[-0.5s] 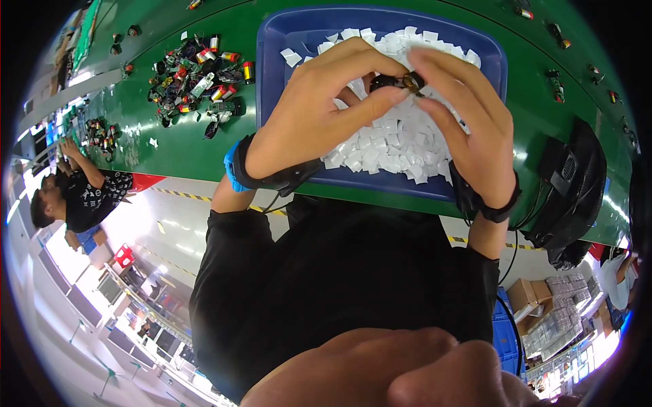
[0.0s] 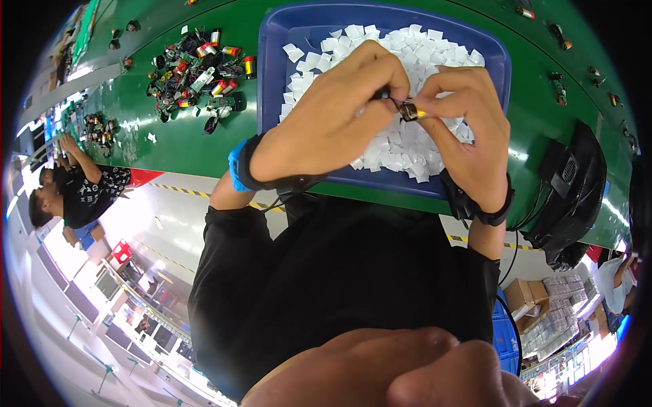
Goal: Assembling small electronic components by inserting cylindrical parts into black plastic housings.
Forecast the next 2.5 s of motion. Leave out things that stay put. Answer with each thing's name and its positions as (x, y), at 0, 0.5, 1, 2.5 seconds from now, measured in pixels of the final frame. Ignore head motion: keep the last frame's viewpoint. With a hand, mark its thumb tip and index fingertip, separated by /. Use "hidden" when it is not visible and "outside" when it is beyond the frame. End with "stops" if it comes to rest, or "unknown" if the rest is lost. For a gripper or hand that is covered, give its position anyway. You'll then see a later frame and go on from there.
left hand: (387, 100)/(396, 93) (395, 82)/(401, 89) (383, 92)/(403, 84) (406, 126)/(420, 90)

